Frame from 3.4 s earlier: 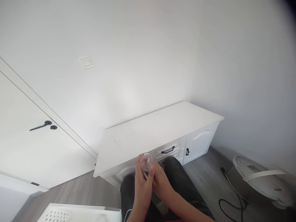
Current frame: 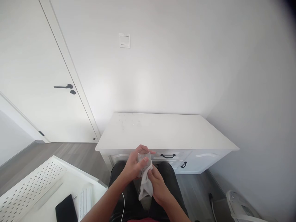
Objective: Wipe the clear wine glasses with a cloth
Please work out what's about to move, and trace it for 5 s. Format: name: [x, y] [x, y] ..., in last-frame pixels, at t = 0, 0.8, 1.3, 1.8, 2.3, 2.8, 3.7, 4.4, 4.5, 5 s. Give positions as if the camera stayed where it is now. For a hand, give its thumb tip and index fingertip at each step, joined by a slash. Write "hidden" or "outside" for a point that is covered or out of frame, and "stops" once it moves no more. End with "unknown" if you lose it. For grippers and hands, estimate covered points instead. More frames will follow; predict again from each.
clear wine glass: [144, 162] [137, 158] [141, 159] [145, 158] [153, 157] [151, 157] [143, 158] [133, 144] [132, 145] [144, 157]
light grey cloth: [146, 183] [155, 168] [152, 175] [158, 170] [161, 154] [159, 153] [154, 165] [153, 175] [151, 176] [166, 168]
left hand: [149, 155]/[151, 152] [140, 153]/[136, 148] [142, 156]/[143, 150] [144, 158]/[145, 150] [153, 164]/[151, 149] [150, 163]/[148, 149] [152, 161]/[147, 156] [139, 149]/[136, 146] [139, 149]/[135, 147] [150, 164]/[147, 159]
right hand: [146, 165]/[140, 163] [158, 159]/[155, 156] [148, 161]/[148, 170] [158, 157]/[156, 162] [162, 152]/[162, 147] [163, 150]/[161, 145] [157, 154]/[154, 147] [157, 163]/[153, 152] [157, 165]/[150, 160] [164, 159]/[163, 165]

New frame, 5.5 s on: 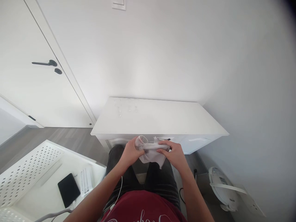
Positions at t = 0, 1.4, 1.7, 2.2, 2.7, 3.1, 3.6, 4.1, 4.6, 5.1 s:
clear wine glass: [141, 143] [147, 152] [147, 150] [149, 146] [148, 144] [146, 145] [144, 145] [142, 144] [134, 131] [152, 139]
light grey cloth: [153, 152] [155, 151] [152, 145] [164, 140] [150, 146] [148, 144] [148, 150] [140, 158] [163, 147] hidden
left hand: [143, 151]/[144, 146] [155, 160]/[150, 156] [153, 154]/[151, 153] [152, 150]/[152, 142] [154, 152]/[154, 150] [146, 146]/[146, 138] [145, 149]/[144, 138] [141, 141]/[145, 139] [132, 132]/[131, 126] [152, 147]/[153, 135]
right hand: [158, 148]/[158, 144] [154, 155]/[151, 142] [154, 151]/[150, 139] [173, 139]/[172, 138] [154, 144]/[154, 134] [148, 146]/[150, 135] [149, 144]/[146, 137] [137, 157]/[135, 146] [165, 148]/[169, 144] unknown

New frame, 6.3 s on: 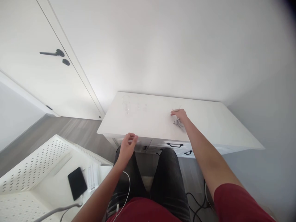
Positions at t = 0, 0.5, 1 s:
light grey cloth: [180, 125] [137, 183] [137, 184]
left hand: [137, 136]/[136, 139] [112, 128]/[117, 132] [119, 133]/[124, 137]
right hand: [172, 112]/[173, 113] [131, 187]/[126, 184] [124, 216]/[120, 217]

